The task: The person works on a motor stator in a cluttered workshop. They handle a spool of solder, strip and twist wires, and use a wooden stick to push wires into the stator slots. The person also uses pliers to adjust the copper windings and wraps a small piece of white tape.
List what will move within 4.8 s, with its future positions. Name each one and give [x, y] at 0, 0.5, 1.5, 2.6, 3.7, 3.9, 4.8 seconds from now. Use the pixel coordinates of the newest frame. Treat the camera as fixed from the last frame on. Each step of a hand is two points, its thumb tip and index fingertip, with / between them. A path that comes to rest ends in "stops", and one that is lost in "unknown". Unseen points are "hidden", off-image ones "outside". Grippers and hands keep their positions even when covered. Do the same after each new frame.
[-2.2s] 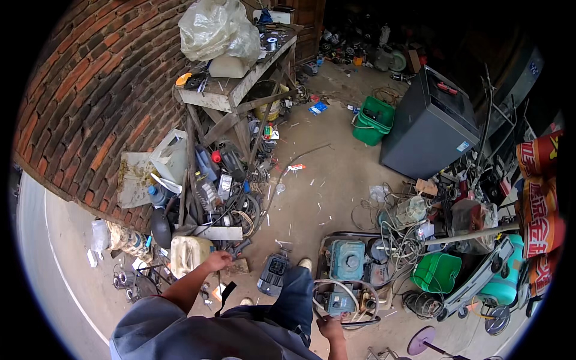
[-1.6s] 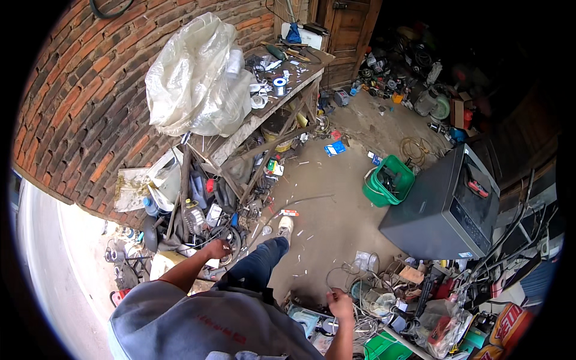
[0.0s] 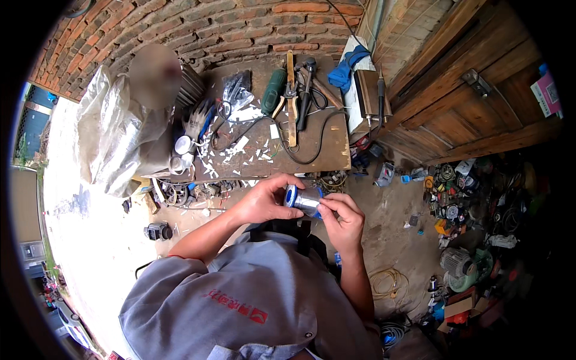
blue spool of solder wire: [303, 200] [348, 171] [373, 177] [377, 81] [380, 88] stops
left hand: [299, 214]/[302, 188] [337, 200]/[346, 175] [357, 194]/[367, 172] [370, 95]/[378, 76] [374, 102]/[375, 70] [351, 72]/[334, 48] [294, 143]/[285, 131]
right hand: [320, 205]/[323, 198] [383, 147]/[378, 152] [397, 149]/[394, 149] [373, 109]/[380, 104] [374, 108]/[380, 102] [374, 108]/[381, 103] [314, 144]/[319, 142]

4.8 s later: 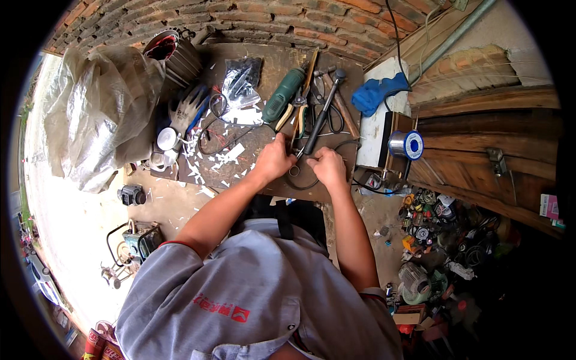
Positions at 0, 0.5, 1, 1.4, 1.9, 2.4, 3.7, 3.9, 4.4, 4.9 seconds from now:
bunch of short red and green wires: hidden hidden [292, 146] [271, 164] [257, 170] [246, 197] [209, 191] [201, 193] [214, 169] [199, 177]
black-handled mallet with yellow face: [324, 112] [324, 112] [324, 112] [338, 114] [335, 117] stops
left hand: [291, 157]/[283, 138] [296, 157]/[289, 142] [291, 143]/[299, 148] [268, 159]/[276, 164] [250, 164]/[261, 168] [231, 193]/[239, 193] [208, 170]/[215, 174] [196, 176]/[204, 178] [206, 159]/[215, 157] [193, 171]/[200, 170]
right hand: [312, 159]/[317, 157] [322, 183]/[327, 186] [308, 143]/[312, 143] [327, 113]/[326, 112] [323, 121]/[328, 124] [253, 177]/[258, 178] [238, 138]/[236, 132] [243, 137]/[241, 133] [215, 169]/[221, 169] [236, 146]/[245, 144]

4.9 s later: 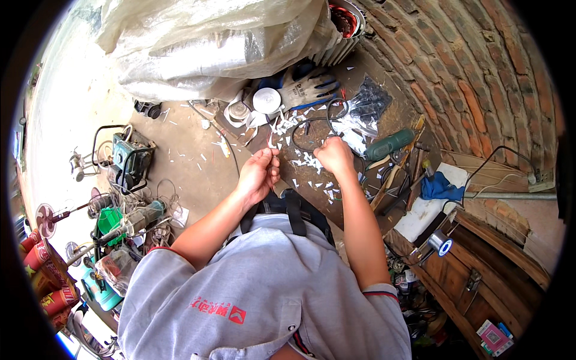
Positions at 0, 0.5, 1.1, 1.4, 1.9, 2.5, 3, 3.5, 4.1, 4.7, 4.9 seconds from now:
bunch of short red and green wires: [271, 158] [277, 166] [249, 160] [272, 157] [281, 158] [311, 110] [298, 91] [296, 103] [318, 157] [307, 199] [306, 204]
left hand: [268, 149]/[277, 152] [272, 150]/[282, 152] [246, 148]/[255, 151] [275, 147]/[283, 153] [284, 155]/[288, 161] [315, 95]/[321, 101] [299, 77]/[305, 83] [297, 88]/[305, 96] [313, 150]/[322, 161] [307, 199]/[299, 209] [304, 204]/[297, 213]
right hand: [318, 151]/[324, 153] [280, 186]/[282, 188] [289, 154]/[293, 149] [336, 150]/[337, 148] [285, 154]/[289, 155] [340, 103]/[344, 102] [340, 97]/[343, 99] [352, 79]/[352, 80] [312, 166]/[320, 167] [308, 209]/[313, 204] [309, 212]/[311, 214]

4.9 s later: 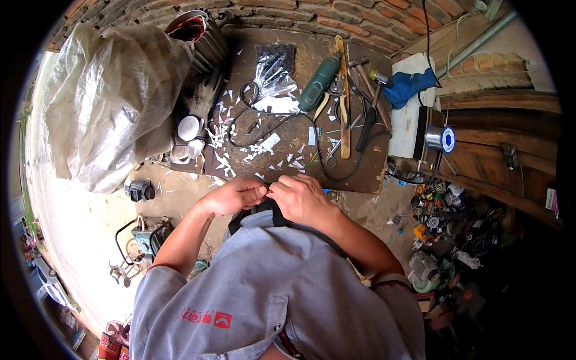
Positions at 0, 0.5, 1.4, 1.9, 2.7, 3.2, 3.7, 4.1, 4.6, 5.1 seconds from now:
bunch of short red and green wires: [268, 189] [240, 152] [261, 165] [269, 176] [270, 170] [275, 186] [274, 180] [265, 166] [250, 157] [251, 118]
left hand: [266, 190]/[269, 201] [240, 149]/[251, 153] [260, 168]/[265, 179] [262, 174]/[270, 187] [268, 173]/[267, 176] [270, 189]/[273, 193] [271, 185]/[270, 185] [264, 167]/[270, 171] [260, 156]/[262, 160] [257, 125]/[252, 120]
right hand: [273, 195]/[279, 195] [266, 178]/[281, 156] [285, 168]/[272, 148] [286, 169]/[293, 168] [273, 183]/[274, 182] [278, 176]/[277, 181] [288, 180]/[292, 181] [330, 142]/[332, 137] [315, 166]/[315, 163] [309, 164]/[311, 160]

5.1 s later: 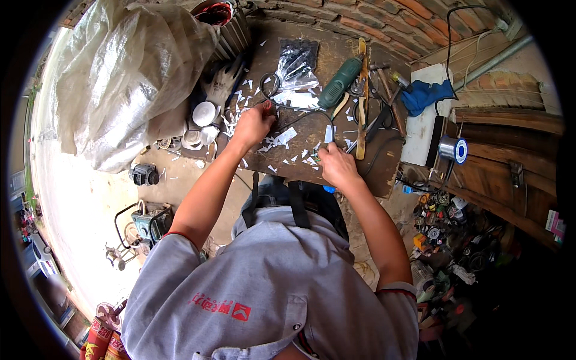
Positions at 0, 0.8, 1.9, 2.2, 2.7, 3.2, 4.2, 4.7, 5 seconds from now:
bunch of short red and green wires: [268, 110] [286, 147] [273, 158] [263, 164] [270, 158] [262, 161] [225, 161] [246, 159] [281, 161]
left hand: [274, 118]/[269, 113] [288, 134]/[300, 139] [271, 142]/[281, 147] [264, 149]/[271, 153] [272, 144]/[282, 147] [255, 138]/[270, 145] [233, 148]/[228, 166] [255, 150]/[250, 167] [289, 150]/[294, 164]
right hand: [322, 162]/[324, 159] [285, 156]/[289, 145] [290, 137]/[291, 138] [298, 138]/[296, 132] [299, 152]/[300, 145] [361, 164]/[362, 159] [346, 153]/[348, 152] [354, 152]/[356, 156] [355, 167]/[352, 169]

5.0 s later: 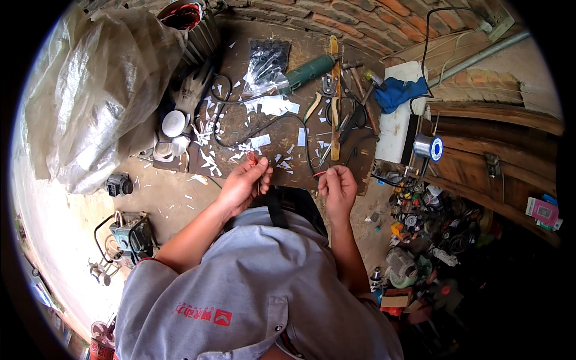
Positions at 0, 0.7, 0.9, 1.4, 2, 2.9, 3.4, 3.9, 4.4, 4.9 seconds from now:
bunch of short red and green wires: [256, 168] [260, 167] [256, 164] [248, 170] [297, 224] [322, 241] [333, 208] [364, 137] [344, 127] [336, 125]
left hand: [263, 157]/[268, 171] [269, 160]/[270, 175] [261, 156]/[267, 169] [256, 165]/[253, 182] [305, 217]/[285, 237] [324, 221]/[322, 241] [337, 191]/[334, 208] [364, 125]/[360, 140] [344, 113]/[331, 119] [327, 152]/[323, 149]
right hand: [330, 169]/[328, 171] [320, 147]/[323, 148] [316, 149]/[318, 151] [303, 200]/[303, 201] [294, 229]/[292, 216] [328, 248]/[329, 238] [333, 214]/[333, 210] [363, 148]/[366, 138] [345, 145]/[348, 145] [345, 148]/[344, 145]

